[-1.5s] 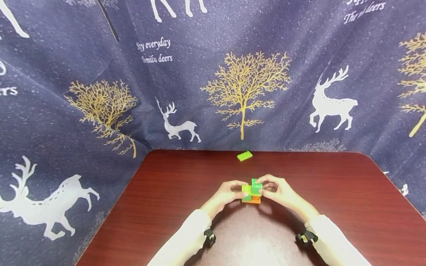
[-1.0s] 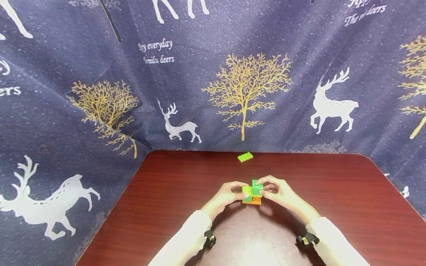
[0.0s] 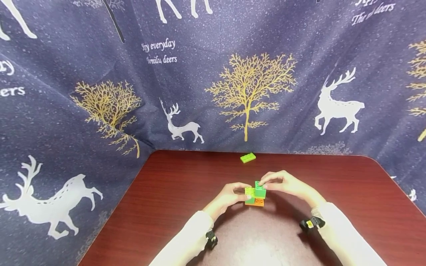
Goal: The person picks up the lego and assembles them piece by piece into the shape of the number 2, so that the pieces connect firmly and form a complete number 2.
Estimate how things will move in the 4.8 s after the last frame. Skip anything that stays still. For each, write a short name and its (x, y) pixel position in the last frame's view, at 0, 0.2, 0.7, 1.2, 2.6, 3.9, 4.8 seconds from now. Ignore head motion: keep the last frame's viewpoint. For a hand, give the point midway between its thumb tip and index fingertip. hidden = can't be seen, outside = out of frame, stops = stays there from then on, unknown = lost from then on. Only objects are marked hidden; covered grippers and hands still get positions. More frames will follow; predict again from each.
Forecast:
flat lime green lego plate: (248, 158) (248, 158) (248, 158) (248, 158) (248, 158) (253, 164) (257, 162)
right hand: (262, 187) (260, 182) (259, 166) (259, 158) (249, 158) (253, 164) (259, 163)

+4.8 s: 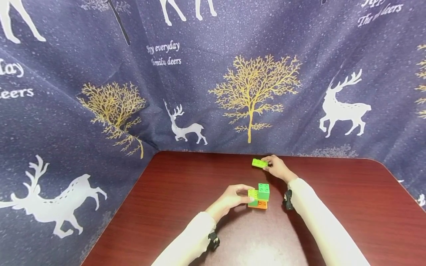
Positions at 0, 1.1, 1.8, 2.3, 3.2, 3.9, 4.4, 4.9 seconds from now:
flat lime green lego plate: (260, 164) (263, 163) (263, 164) (261, 166) (262, 170) (260, 177) (259, 181) (259, 184)
right hand: (262, 165) (266, 165) (266, 167) (265, 168) (266, 173) (265, 179) (264, 183) (265, 188)

